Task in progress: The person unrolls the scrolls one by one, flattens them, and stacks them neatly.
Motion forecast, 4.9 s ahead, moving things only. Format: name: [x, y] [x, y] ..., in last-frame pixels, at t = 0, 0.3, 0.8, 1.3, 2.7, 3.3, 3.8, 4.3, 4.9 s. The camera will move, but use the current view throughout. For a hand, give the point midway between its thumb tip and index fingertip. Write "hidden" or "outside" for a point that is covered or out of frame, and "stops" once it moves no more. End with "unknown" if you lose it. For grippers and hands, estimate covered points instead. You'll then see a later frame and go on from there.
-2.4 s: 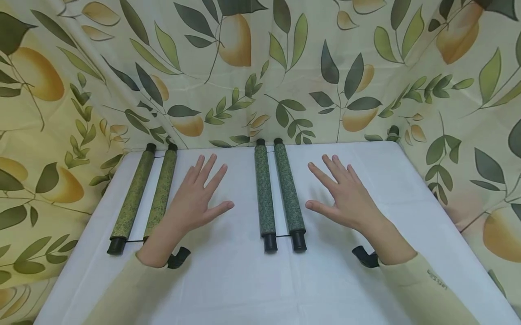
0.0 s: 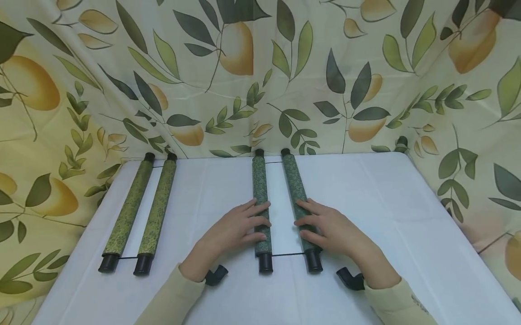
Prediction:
left hand: [277, 232] [277, 232] [275, 230] [274, 228] [270, 226] [268, 225] [267, 224] [265, 224] [262, 224]
right hand: [308, 229] [310, 227] [312, 227] [315, 226] [322, 223] [325, 223] [324, 224] [327, 222] [329, 221]

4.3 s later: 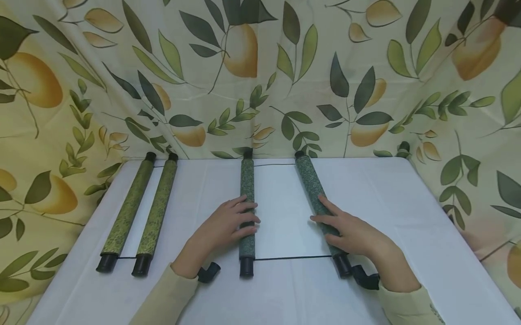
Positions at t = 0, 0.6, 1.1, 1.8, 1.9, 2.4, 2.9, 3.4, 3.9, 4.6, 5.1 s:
left hand: [266, 226] [263, 226] [262, 226] [260, 225] [259, 224] [257, 224] [254, 223] [252, 223] [249, 222] stops
right hand: [329, 226] [330, 225] [334, 225] [337, 228] [336, 227] [341, 224] [343, 221] [344, 221] [340, 224] [347, 221] [347, 220]

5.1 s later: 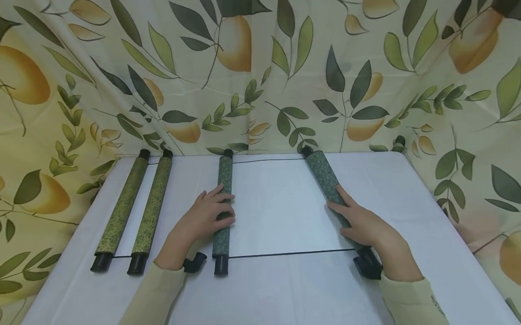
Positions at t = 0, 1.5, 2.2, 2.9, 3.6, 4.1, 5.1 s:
right hand: [343, 216] [349, 215] [351, 216] [354, 213] [357, 211] [358, 212] [362, 213]

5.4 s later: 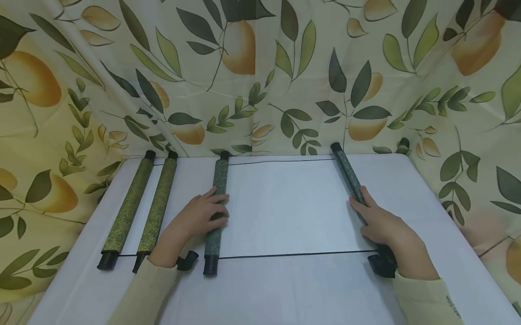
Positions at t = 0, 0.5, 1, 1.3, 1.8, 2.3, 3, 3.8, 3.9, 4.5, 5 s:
left hand: [236, 219] [231, 219] [226, 220] [224, 219] [220, 222] [218, 224] [214, 226] [214, 219] [215, 219] [205, 219] [154, 211]
right hand: [365, 213] [366, 214] [368, 213] [371, 212] [373, 213] [374, 214] [378, 214] [380, 217] [379, 217] [367, 213] [293, 211]

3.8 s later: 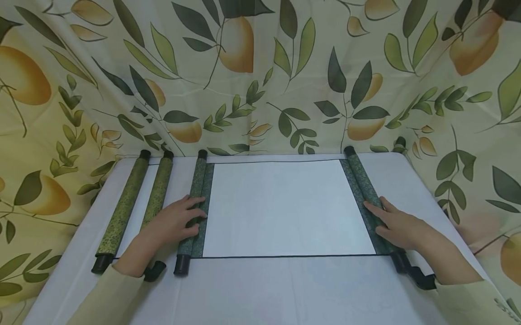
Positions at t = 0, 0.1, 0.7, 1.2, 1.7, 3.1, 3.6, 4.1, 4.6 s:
yellow-green scroll: [140, 208] [140, 208] [140, 208] [140, 208] [139, 208] [143, 208] [152, 202] [182, 195] [212, 193]
left hand: [212, 219] [213, 220] [203, 220] [150, 213] [131, 207] [150, 207] [162, 203] [192, 197] [220, 191]
right hand: [378, 216] [377, 216] [366, 213] [292, 211] [193, 206] [150, 207] [160, 201] [190, 196] [219, 193]

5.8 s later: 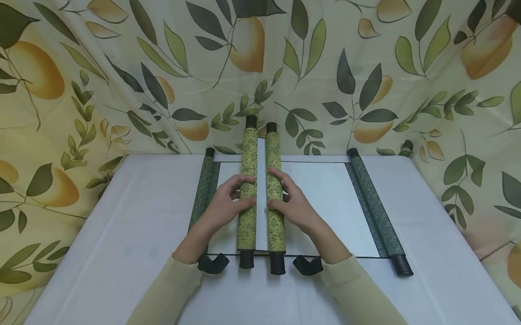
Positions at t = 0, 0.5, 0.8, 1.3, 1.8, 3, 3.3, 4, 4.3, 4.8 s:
right hand: [276, 185] [282, 187] [283, 186] [282, 189] [283, 189] [289, 185] [291, 184] stops

